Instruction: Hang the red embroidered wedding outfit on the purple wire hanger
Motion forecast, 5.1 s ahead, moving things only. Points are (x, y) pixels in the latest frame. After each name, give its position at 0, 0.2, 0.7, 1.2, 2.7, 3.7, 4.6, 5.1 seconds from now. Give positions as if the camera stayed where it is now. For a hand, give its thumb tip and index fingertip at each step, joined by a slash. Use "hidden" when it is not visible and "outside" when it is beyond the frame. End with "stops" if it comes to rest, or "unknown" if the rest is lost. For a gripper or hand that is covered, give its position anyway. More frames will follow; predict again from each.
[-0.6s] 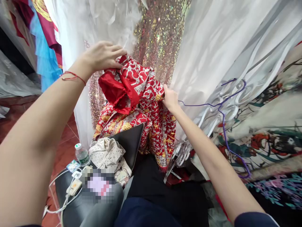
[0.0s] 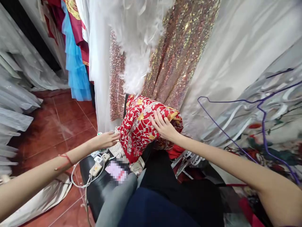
red skirt with silver embroidery: (141, 126) (141, 127) (143, 127) (137, 129) (191, 156) hidden (189, 161) (187, 163)
red jacket with gold embroidery: hidden hidden hidden hidden (151, 114) (146, 131) (168, 112) (147, 113)
left hand: (113, 140)/(118, 144) (129, 140)/(127, 143) (134, 128)/(131, 121) (121, 138)/(118, 133) (140, 122)/(146, 118) (125, 126)/(123, 121) (172, 83)/(176, 82) (118, 104)/(115, 99)
right hand: (159, 128)/(151, 118) (156, 127)/(149, 117) (154, 130)/(149, 121) (147, 129)/(147, 121) (217, 156)/(212, 154) unknown

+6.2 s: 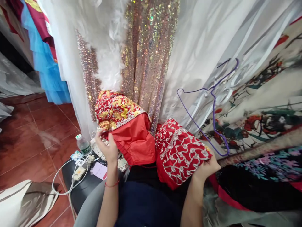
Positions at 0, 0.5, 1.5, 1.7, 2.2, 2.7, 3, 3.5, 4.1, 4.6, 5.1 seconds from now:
red skirt with silver embroidery: (179, 153) (220, 169) (188, 152) (183, 150) (197, 153) (197, 141) (193, 144) (191, 145) (194, 142) (197, 140) (205, 135)
red jacket with gold embroidery: (124, 124) (131, 119) stops
left hand: (113, 134)/(108, 129) (195, 145)/(200, 143) (148, 138)/(150, 134) (159, 150)/(164, 145) (174, 145)/(180, 143) (202, 116)/(201, 119) (211, 126)/(210, 131) (183, 106)/(182, 107) (184, 107)/(185, 111) (184, 110)/(182, 112) (186, 116)/(185, 119)
right hand: (201, 152)/(200, 147) (247, 168)/(242, 161) (212, 154)/(208, 148) (206, 152)/(203, 146) (218, 156)/(217, 152) (216, 155)/(217, 143) (186, 156)/(182, 149) (198, 180)/(209, 171) (235, 158)/(231, 160) (243, 149)/(233, 148) (260, 118)/(256, 121)

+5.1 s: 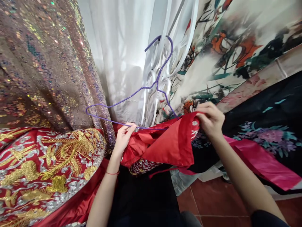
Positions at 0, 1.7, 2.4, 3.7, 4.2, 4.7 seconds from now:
red skirt with silver embroidery: (160, 145) (152, 144) (149, 140) (161, 138) (161, 138) (163, 139)
right hand: (196, 112)/(193, 115) (173, 117)/(173, 119) (175, 123)/(174, 125) (139, 98)/(138, 102) (134, 97)/(134, 99) (143, 110)/(139, 107)

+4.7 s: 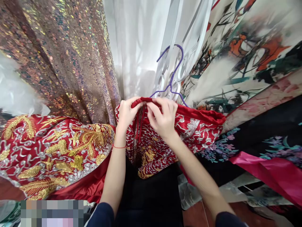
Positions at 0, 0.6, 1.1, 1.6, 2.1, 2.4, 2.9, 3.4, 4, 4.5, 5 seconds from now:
red skirt with silver embroidery: (168, 139) (174, 137) (173, 136) (173, 136) (173, 134) (170, 133) (171, 135) (174, 137) (171, 135) stops
left hand: (144, 103)/(145, 103) (141, 88)/(137, 100) (143, 98)/(137, 106) (154, 111)/(141, 109) (148, 95)/(141, 105) (147, 97)/(142, 104) (151, 105)/(142, 105) (150, 106)/(144, 108) (124, 140)/(124, 140) (133, 146)/(129, 141) (129, 143)/(128, 141)
right hand: (150, 110)/(146, 107) (136, 135)/(135, 136) (142, 132)/(145, 125) (144, 121)/(148, 113) (141, 134)/(140, 130) (135, 135)/(135, 137) (133, 138)/(133, 140) (137, 134)/(136, 135) (133, 136)/(134, 138) (130, 138)/(132, 141) (129, 141)/(130, 143)

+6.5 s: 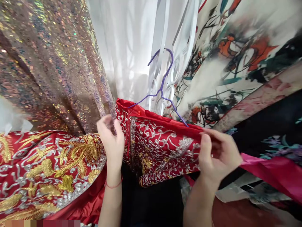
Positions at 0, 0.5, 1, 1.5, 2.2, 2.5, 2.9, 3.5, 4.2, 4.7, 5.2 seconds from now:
red skirt with silver embroidery: (160, 144) (160, 140) (151, 138) (155, 138) (163, 138) (165, 138) (164, 138) (164, 140) (164, 140) (163, 138) (160, 139)
left hand: (118, 121)/(113, 117) (114, 107)/(115, 105) (104, 113)/(99, 113) (124, 131)/(123, 131) (130, 150)/(129, 151) (128, 151)/(131, 154) (121, 151)/(124, 146) (125, 135)/(127, 134) (122, 135)/(116, 133) (128, 134)/(126, 133) (117, 133)/(123, 136)
right hand: (197, 136)/(195, 130) (201, 123)/(199, 122) (188, 109)/(192, 102) (184, 130)/(200, 123) (131, 146)/(127, 149) (128, 146)/(124, 147) (130, 137)/(130, 131) (128, 138)/(125, 140) (128, 134)/(127, 136) (127, 139)/(124, 140) (147, 134)/(147, 134)

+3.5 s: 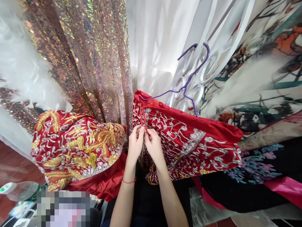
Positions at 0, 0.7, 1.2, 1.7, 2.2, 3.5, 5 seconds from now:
red skirt with silver embroidery: (182, 140) (183, 140) (181, 137) (178, 139) (177, 137) stops
left hand: (143, 128)/(144, 127) (140, 127)/(135, 124) (146, 127)/(143, 127) (134, 126)/(138, 130) (149, 122)/(149, 121) (143, 130)/(145, 126) (134, 118)/(137, 121)
right hand: (145, 132)/(141, 133) (146, 127)/(144, 129) (144, 131)/(141, 133) (167, 130)/(166, 130) (167, 155)/(166, 161) (147, 138)/(146, 128) (157, 114)/(154, 119)

